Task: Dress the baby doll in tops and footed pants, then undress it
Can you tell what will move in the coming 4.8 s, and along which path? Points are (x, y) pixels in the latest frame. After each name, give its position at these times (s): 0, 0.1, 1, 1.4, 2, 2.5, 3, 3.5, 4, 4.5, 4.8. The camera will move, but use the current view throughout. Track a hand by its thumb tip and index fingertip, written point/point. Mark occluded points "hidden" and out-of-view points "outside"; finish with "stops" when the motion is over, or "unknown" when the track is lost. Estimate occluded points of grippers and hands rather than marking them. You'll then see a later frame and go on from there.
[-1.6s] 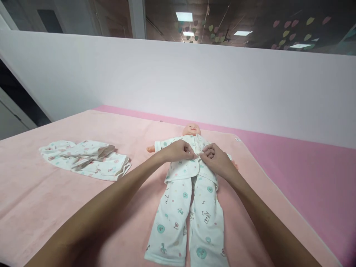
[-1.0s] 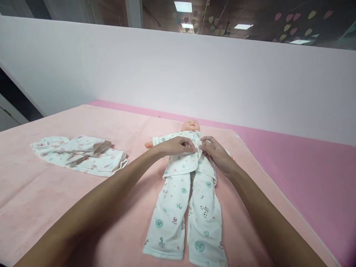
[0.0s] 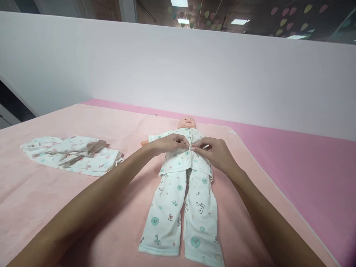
left hand: (189, 147)/(189, 149) (190, 147)/(188, 150) (194, 147)/(187, 149) (195, 147)/(187, 148) (196, 148)/(186, 148) (193, 147)/(187, 148) (191, 146)/(187, 144) (185, 172)/(190, 161) (181, 141)/(181, 143) (193, 136)/(181, 140) (189, 139)/(186, 141)
right hand: (192, 147)/(192, 148) (191, 149)/(192, 149) (194, 149)/(195, 148) (194, 144)/(194, 147) (194, 146)/(197, 150) (195, 145)/(196, 148) (194, 145)/(194, 146) (198, 165)/(202, 167) (202, 145)/(201, 149) (193, 139)/(194, 139) (192, 138)/(192, 138)

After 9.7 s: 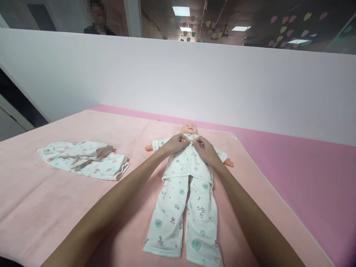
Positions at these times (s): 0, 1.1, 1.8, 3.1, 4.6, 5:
left hand: (191, 143)/(188, 143) (190, 132)/(191, 135) (191, 137)/(191, 137) (191, 134)/(190, 137) (191, 136)/(190, 135) (190, 137)/(184, 136)
right hand: (194, 141)/(194, 144) (192, 135)/(193, 135) (192, 137)/(193, 135) (192, 139)/(190, 135) (193, 135)/(194, 134) (192, 136)/(196, 136)

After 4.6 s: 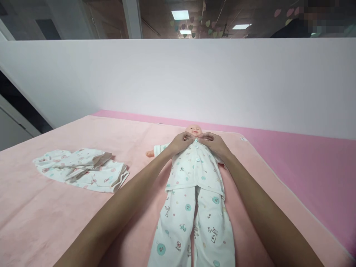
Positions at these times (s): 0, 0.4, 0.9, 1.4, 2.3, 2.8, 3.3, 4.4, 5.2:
white pants with teal prints: (194, 228) (194, 228) (194, 228) (194, 228) (194, 228) (194, 228) (194, 228) (193, 240) (195, 247)
left hand: (195, 139)/(195, 139) (194, 140)/(188, 140) (181, 153)/(179, 149) (164, 197)/(163, 184) (168, 190)/(162, 190) (168, 190)/(163, 190) (149, 239)/(153, 229) outside outside
right hand: (198, 139)/(199, 137) (197, 139)/(201, 139) (221, 171)/(218, 165) (224, 197)/(229, 203) (222, 198)/(227, 204) (222, 198)/(223, 202) outside outside outside

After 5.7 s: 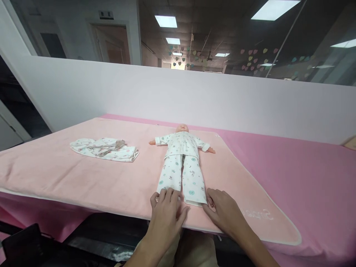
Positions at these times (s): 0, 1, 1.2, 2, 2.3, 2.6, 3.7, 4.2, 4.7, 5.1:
white pants with teal prints: (182, 177) (182, 177) (182, 177) (182, 176) (181, 175) (182, 178) (183, 188) stops
left hand: (183, 203)/(183, 200) (166, 213)/(169, 193) (165, 208)/(167, 194) (158, 200)/(157, 194) (155, 196)/(157, 193) (153, 203)/(157, 202) (185, 138)/(177, 142) (184, 141)/(181, 144) stops
right hand: (207, 201)/(212, 207) (188, 213)/(185, 208) (180, 203)/(180, 201) (181, 199)/(180, 199) (181, 199)/(174, 191) (181, 203)/(179, 207) (184, 139)/(187, 146) stops

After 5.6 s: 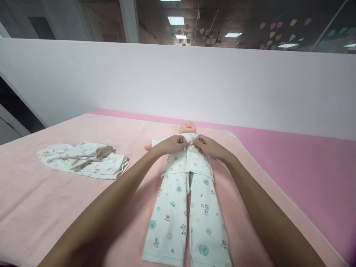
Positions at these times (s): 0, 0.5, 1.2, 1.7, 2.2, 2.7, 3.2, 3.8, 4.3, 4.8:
left hand: (191, 144)/(184, 147) (191, 140)/(184, 142) (189, 140)/(186, 142) (189, 138)/(185, 142) (190, 140)/(186, 141) (189, 139)/(187, 141) (190, 134)/(186, 138) stops
right hand: (192, 138)/(196, 145) (191, 140)/(193, 141) (191, 141)/(192, 142) (192, 140)/(194, 141) (192, 139)/(194, 140) (192, 141)/(191, 141) (190, 133)/(193, 135) stops

